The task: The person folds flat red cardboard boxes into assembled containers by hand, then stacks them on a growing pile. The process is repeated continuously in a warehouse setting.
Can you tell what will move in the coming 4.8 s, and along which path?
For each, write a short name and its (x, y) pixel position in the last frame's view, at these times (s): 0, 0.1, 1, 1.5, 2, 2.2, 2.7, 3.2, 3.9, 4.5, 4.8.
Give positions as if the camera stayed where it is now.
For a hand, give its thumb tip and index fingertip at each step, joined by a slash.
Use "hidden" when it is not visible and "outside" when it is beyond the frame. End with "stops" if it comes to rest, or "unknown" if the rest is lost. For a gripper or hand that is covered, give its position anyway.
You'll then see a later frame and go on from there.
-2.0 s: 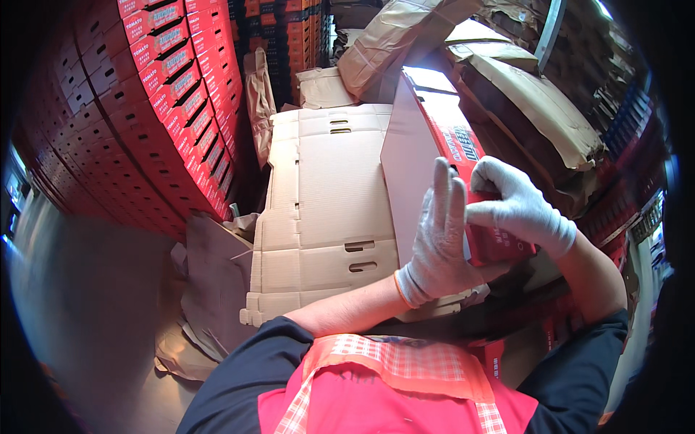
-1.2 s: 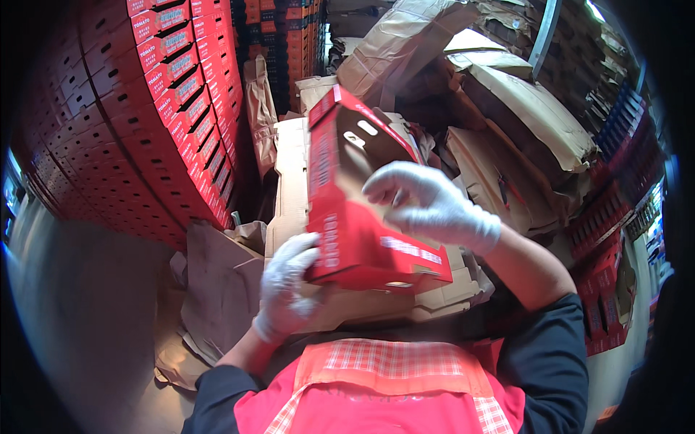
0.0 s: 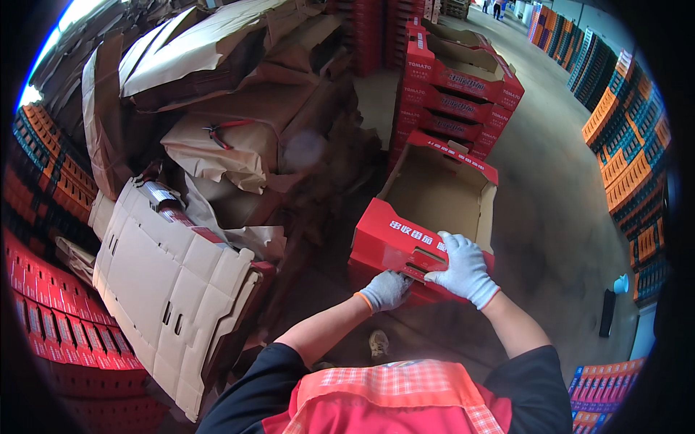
red cardboard tomato box: (432, 212) (433, 207) (330, 244) stops
red cardboard tomato box: (163, 282) (163, 282) (193, 266) (193, 265) (189, 276) (187, 275) (203, 287) (191, 268) (169, 308) (167, 294) (171, 294)
left hand: (408, 293)/(411, 278) (407, 292)/(408, 280) (149, 345)/(155, 345) (144, 347)/(144, 337) (166, 381)/(158, 366) (160, 361)/(154, 352) (207, 402)/(209, 383) (155, 353)/(147, 350) (196, 335)/(201, 322) (111, 302)/(94, 281) (114, 305)/(95, 277)
right hand: (428, 277)/(443, 232) (423, 276)/(436, 237) (198, 235)/(210, 207) (187, 243)/(194, 237) (197, 230)/(175, 238) (204, 267)/(193, 267) (235, 340)/(236, 327) (183, 265)/(176, 239) (87, 319)/(70, 300) (78, 236)/(84, 228) (81, 257)/(90, 246)

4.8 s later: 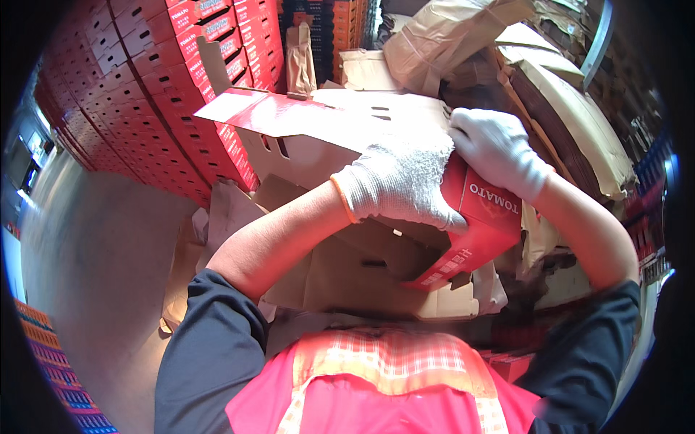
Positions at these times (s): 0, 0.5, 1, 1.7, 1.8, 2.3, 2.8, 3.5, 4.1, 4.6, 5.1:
red cardboard tomato box: (364, 195) (380, 191) (422, 164) (452, 148) (445, 147) (448, 141) (365, 144) (405, 205) (399, 246) (409, 211) (378, 218)
left hand: (454, 225)/(445, 163) (383, 208)/(386, 118) (438, 267)/(452, 204) (513, 269)/(477, 175) (511, 266)/(477, 175) (486, 278)/(473, 199) (434, 326)/(445, 281) (335, 240)/(326, 231) (292, 346)/(323, 323) (327, 241)/(323, 219) (410, 300)/(418, 294)
right hand: (451, 130)/(462, 137) (417, 162)/(407, 111) (442, 224)/(438, 226) (475, 189)/(485, 184) (468, 188)/(466, 173) (412, 183)/(394, 165) (385, 160)/(391, 149) (445, 272)/(443, 235) (468, 349)/(449, 320) (472, 232)/(464, 209) (428, 204)/(411, 161)

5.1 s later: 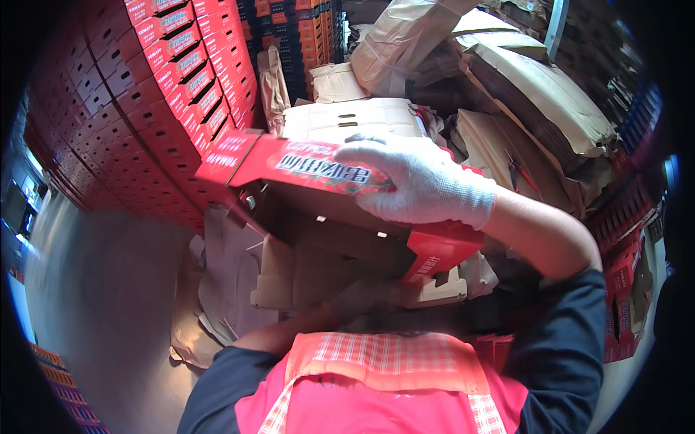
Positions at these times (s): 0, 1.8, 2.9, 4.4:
red cardboard tomato box: (342, 212) (367, 178) (398, 146) (322, 204)
left hand: (393, 289)/(401, 284) (318, 264)/(334, 186) (447, 262)/(419, 187) (316, 275)/(292, 240)
right hand: (374, 187)/(351, 152) (413, 223)/(413, 218) (333, 189)/(326, 175) (355, 261)/(345, 239)

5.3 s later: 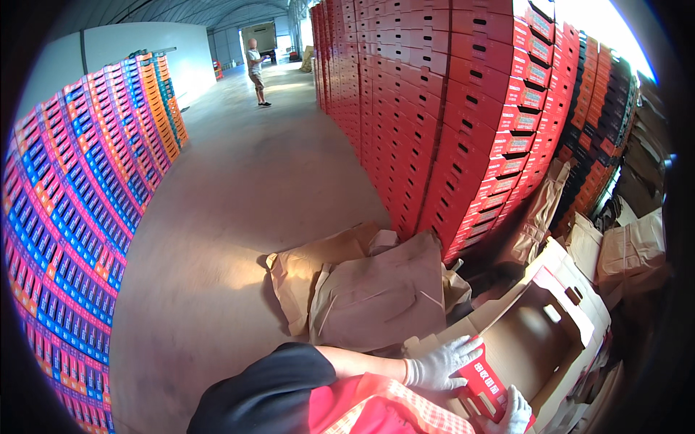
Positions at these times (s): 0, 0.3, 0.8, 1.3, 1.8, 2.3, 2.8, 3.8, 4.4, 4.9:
red cardboard tomato box: (527, 347) (524, 363) (508, 391) (507, 410) hidden hidden hidden hidden hidden hidden
red cardboard tomato box: (462, 331) (462, 331) (462, 331) (462, 331) (462, 331) (462, 331) (462, 331) (538, 347) (542, 365) (564, 376)
left hand: (462, 381)/(479, 346) (461, 382)/(480, 342) (442, 385)/(464, 349) (395, 417)/(421, 406) unknown
right hand: (486, 414)/(513, 386) (477, 413)/(516, 383) (479, 411)/(513, 384) (465, 431)/(499, 411) unknown

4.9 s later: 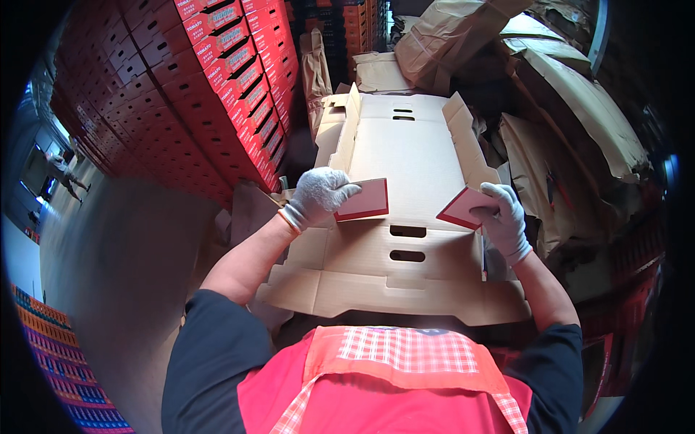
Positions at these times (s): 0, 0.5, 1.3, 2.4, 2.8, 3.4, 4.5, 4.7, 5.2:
red cardboard tomato box: (404, 184) (409, 210) (410, 164) (370, 189) (376, 188) (396, 168) (456, 134) (447, 140) (416, 200)
left hand: (360, 200)/(347, 199) (341, 289)/(342, 272) (406, 266)/(420, 264) (445, 230)/(420, 173) (424, 158)/(387, 87) (361, 291)/(372, 189) (465, 245)/(417, 165) (455, 259)/(409, 176) (306, 209)/(322, 177)
right hand: (474, 218)/(479, 201) (460, 304)/(454, 289) (464, 184)/(442, 121) (456, 142)/(475, 148) (399, 146)/(405, 129) (446, 218)/(445, 225) (392, 81)/(393, 74) (386, 88)/(390, 96) (478, 204)/(473, 195)

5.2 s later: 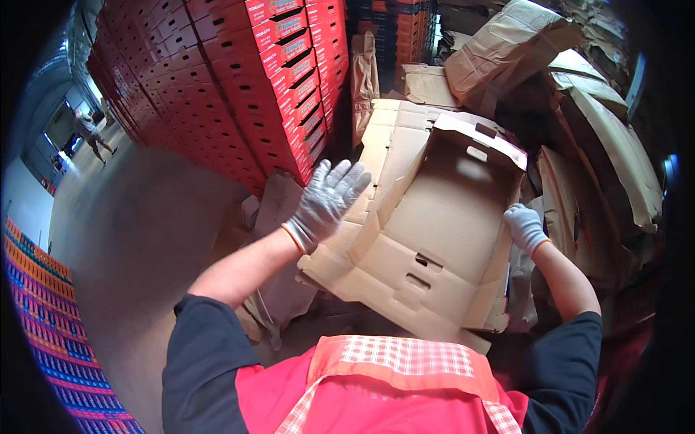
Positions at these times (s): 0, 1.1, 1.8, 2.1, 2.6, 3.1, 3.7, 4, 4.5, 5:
red cardboard tomato box: (445, 217) (446, 228) (441, 211) (431, 213) (427, 210) (425, 219) (489, 197) (527, 191) (514, 182) (428, 189)
left hand: (354, 209)/(377, 181) (373, 237)/(376, 209) (444, 292)/(452, 300) (487, 289)/(493, 205) (513, 258)/(497, 200) (461, 131)/(466, 95) (478, 278)/(506, 208) (548, 281)/(574, 207) (539, 300)/(530, 212) (372, 251)/(365, 211)
right hand: (510, 231)/(506, 222) (492, 285)/(505, 246) (490, 222)/(476, 181) (500, 161)/(502, 151) (535, 180)/(545, 190) (467, 218)/(461, 162) (492, 240)/(490, 241) (582, 192)/(576, 176) (509, 203)/(511, 196) (434, 179)/(431, 170)

